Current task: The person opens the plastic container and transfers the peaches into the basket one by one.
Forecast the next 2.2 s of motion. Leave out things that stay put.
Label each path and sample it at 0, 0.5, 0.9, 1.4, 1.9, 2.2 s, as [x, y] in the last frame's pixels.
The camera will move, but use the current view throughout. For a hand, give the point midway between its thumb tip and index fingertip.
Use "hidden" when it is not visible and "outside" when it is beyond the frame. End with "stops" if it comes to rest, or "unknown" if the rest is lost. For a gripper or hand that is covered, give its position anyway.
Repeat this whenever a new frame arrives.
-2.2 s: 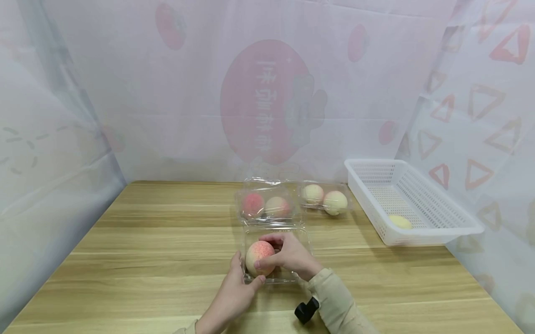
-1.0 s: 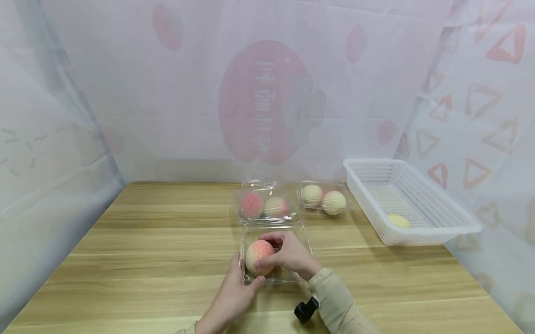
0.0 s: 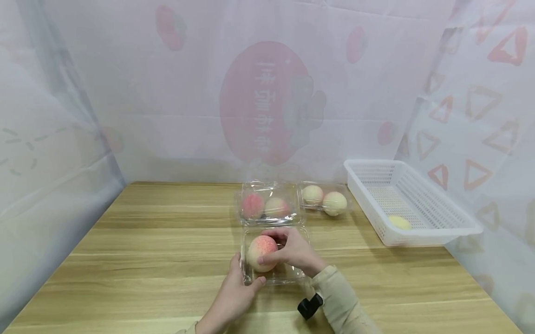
pink and cream peach: [262, 253] [266, 250] [275, 241] [295, 230] [319, 220] hidden
right hand: [253, 246] [256, 243] [265, 235] [286, 224] [312, 213] unknown

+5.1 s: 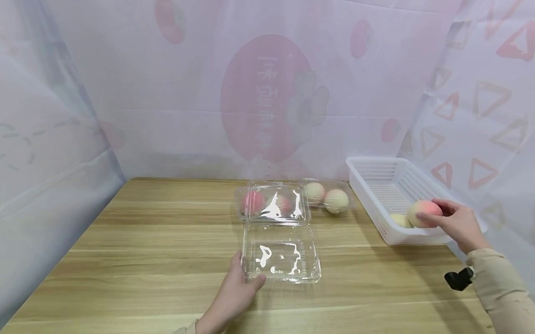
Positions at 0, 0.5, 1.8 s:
pink and cream peach: [425, 215] [426, 217] [406, 203]

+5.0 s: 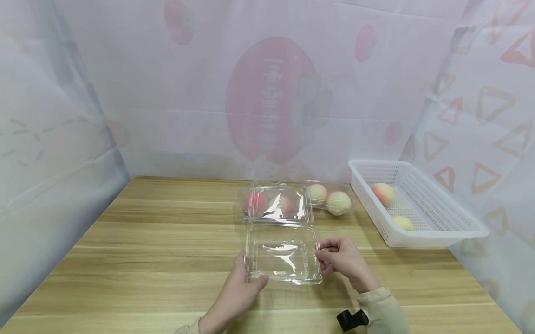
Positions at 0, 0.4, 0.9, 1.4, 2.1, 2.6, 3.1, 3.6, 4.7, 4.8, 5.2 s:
clear plastic clamshell container: [281, 238] [282, 238] [282, 238] [281, 239] [282, 240] [282, 240] [282, 240] [283, 240] [283, 238] [282, 236] [275, 228]
left hand: [251, 260] [248, 254] [243, 251] [242, 251] [243, 251] [243, 251] [244, 252] [244, 252] [243, 244] [242, 243] [234, 235]
right hand: [308, 251] [309, 250] [310, 250] [310, 251] [310, 251] [309, 251] [309, 251] [310, 251] [311, 244] [311, 243] [303, 234]

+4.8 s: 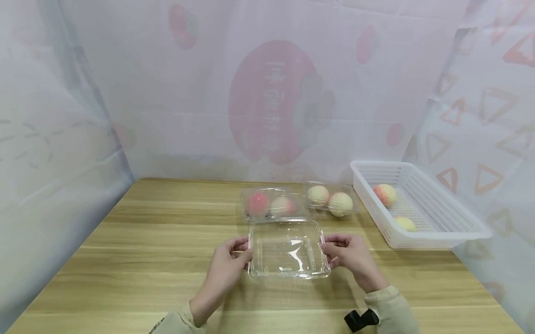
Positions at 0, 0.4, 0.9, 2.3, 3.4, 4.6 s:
clear plastic clamshell container: [284, 238] [277, 229] [255, 219] [214, 217] [196, 226] [192, 214]
left hand: [245, 244] [236, 236] [213, 221] [174, 214] [155, 222] [143, 217]
right hand: [313, 244] [305, 235] [284, 225] [241, 224] [222, 234] [208, 225]

